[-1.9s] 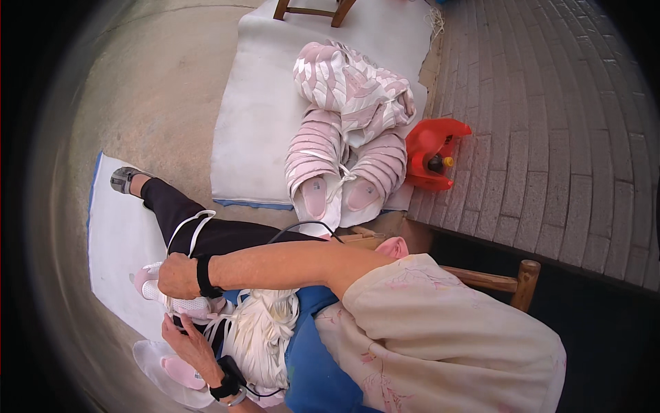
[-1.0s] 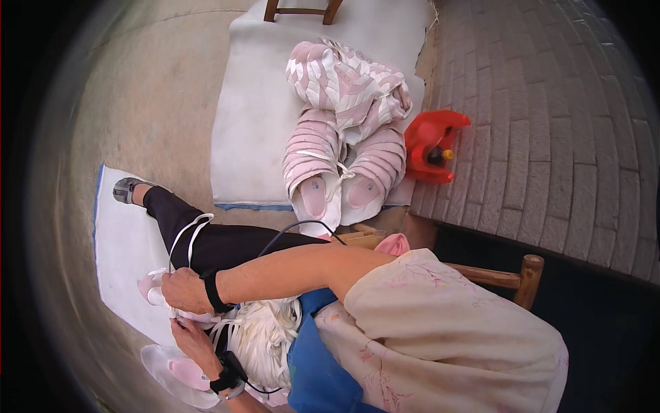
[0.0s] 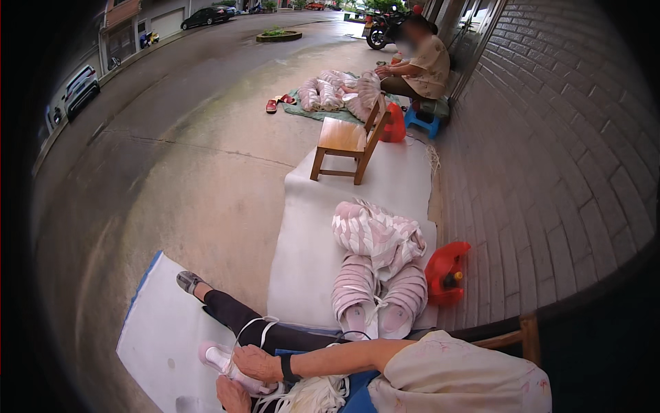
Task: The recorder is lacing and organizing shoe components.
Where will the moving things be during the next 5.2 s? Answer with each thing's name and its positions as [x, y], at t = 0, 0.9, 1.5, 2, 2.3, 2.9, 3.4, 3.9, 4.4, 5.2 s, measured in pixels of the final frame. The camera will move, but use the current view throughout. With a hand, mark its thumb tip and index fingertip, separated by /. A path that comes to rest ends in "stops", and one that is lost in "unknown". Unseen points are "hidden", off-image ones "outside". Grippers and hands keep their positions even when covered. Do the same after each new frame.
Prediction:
white shoelace: [241, 337] [239, 342] [237, 344] [230, 361] [229, 357] [226, 381] [243, 383] [247, 379] [252, 382] [248, 386]
left hand: [233, 382]/[229, 382] [231, 385]/[228, 383] [232, 385]/[227, 386] [232, 382]/[225, 378] [234, 380]/[229, 380] [236, 386]/[254, 387] [297, 388]/[308, 385] [278, 396]/[289, 388] [232, 375]/[228, 375] [248, 382]/[256, 381]
right hand: [246, 365]/[243, 359] [239, 374]/[236, 367] [238, 384]/[233, 379] [248, 379]/[248, 374] [240, 379]/[233, 373] outside [257, 371]/[272, 386] [290, 380]/[303, 385] [278, 403]/[293, 407] [279, 407]/[287, 399]

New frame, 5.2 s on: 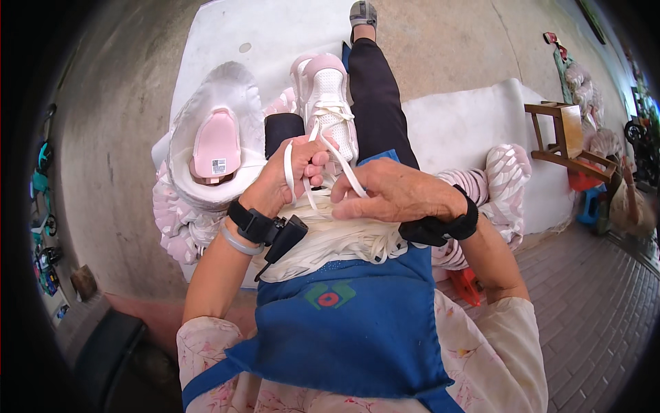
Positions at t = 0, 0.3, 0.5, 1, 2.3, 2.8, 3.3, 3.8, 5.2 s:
white shoelace: [328, 142] [336, 144] [323, 150] [322, 125] [331, 131] [328, 129] [328, 137] [325, 136] [330, 133]
left hand: [327, 137]/[334, 145] [324, 115]/[341, 131] [332, 127]/[340, 140] [336, 143]/[333, 154] [317, 171]/[310, 184] [320, 170]/[319, 184] [324, 190]/[323, 206] [328, 207]/[326, 217] [333, 138]/[349, 146]
right hand: [337, 204]/[345, 202] [331, 219]/[341, 211] [353, 190]/[365, 180] [343, 125]/[348, 119] [353, 116]/[352, 111] [356, 117]/[355, 107] [348, 111]/[346, 105] [339, 112]/[339, 105] [334, 175]/[328, 189]

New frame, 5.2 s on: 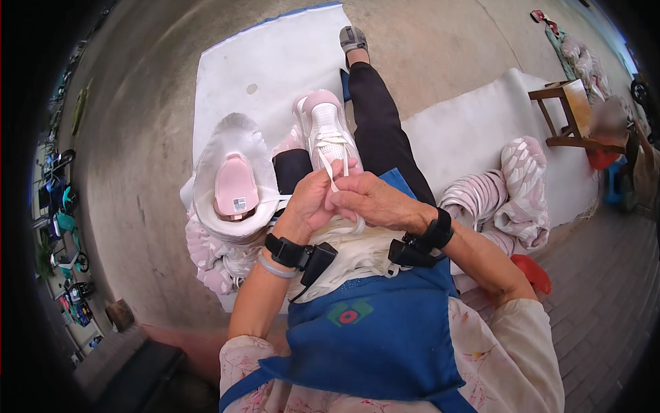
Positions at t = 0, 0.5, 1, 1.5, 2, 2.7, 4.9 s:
white shoelace: [332, 161] [332, 148] [329, 148] [327, 151] [334, 144] stops
left hand: [337, 164]/[354, 170] [236, 198]/[249, 201] [124, 284]/[124, 273] [287, 172]/[289, 159] [304, 153]/[298, 156] [298, 153]/[296, 150] [309, 150]/[310, 158]
right hand: [338, 199]/[336, 212] [391, 146]/[386, 162] [424, 142]/[427, 152] [375, 147]/[372, 141] [391, 138]/[391, 139] [422, 148]/[416, 145] [390, 163]/[392, 157]

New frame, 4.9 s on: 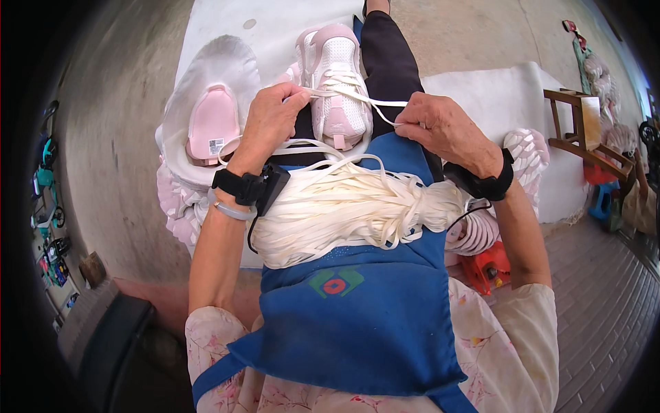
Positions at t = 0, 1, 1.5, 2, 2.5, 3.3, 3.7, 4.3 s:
white shoelace: [340, 92] [341, 87] [339, 87] [342, 83] [340, 82] [332, 83] stops
left hand: [307, 93]/[306, 103] [309, 101]/[302, 87] [316, 112]/[305, 103] [313, 103]/[312, 95] [313, 104]/[319, 91] [316, 96]/[309, 90] [312, 101]/[305, 96] [310, 102]/[300, 99]
right hand: [401, 123]/[404, 117] [380, 93]/[381, 92] [371, 93]/[372, 95] [363, 99]/[378, 92] [363, 109]/[368, 95] [352, 112]/[354, 104] [326, 105]/[327, 100] [327, 117]/[335, 114]

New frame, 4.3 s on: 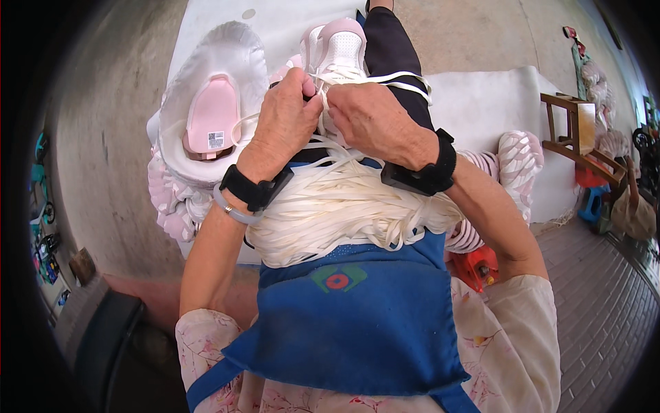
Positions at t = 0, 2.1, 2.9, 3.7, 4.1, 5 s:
white shoelace: [342, 77] [345, 79] [348, 77] [345, 76] [348, 74] [325, 103]
left hand: [318, 96]/[308, 92] [326, 102]/[326, 96] [330, 99]/[332, 91] [324, 99]/[323, 94] [289, 109]/[289, 116] [288, 198]/[277, 196]
right hand: [337, 113]/[345, 110] [361, 96]/[363, 96] [360, 100]/[359, 97] [356, 103]/[355, 93] [319, 109]/[326, 108] [350, 96]/[349, 90]

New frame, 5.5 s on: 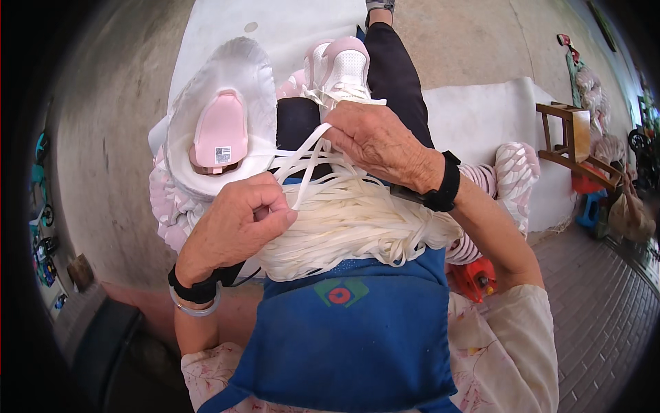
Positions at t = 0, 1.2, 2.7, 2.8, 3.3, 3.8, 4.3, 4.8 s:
white shoelace: [318, 136] [346, 121] [337, 117] [339, 114] [339, 114] [340, 103] stops
left hand: [288, 221]/[272, 226] [89, 234]/[101, 244] [332, 175]/[333, 178] [328, 186]/[324, 193] [341, 173]/[336, 182] [331, 125]/[326, 132] [323, 121]/[320, 118] [322, 121]/[319, 120]
right hand: [324, 139]/[335, 142] [405, 103]/[404, 121] [347, 163]/[339, 168] [349, 168]/[341, 173] [355, 164]/[352, 162] [359, 108]/[358, 110] [351, 118]/[356, 120] [352, 118]/[353, 114]

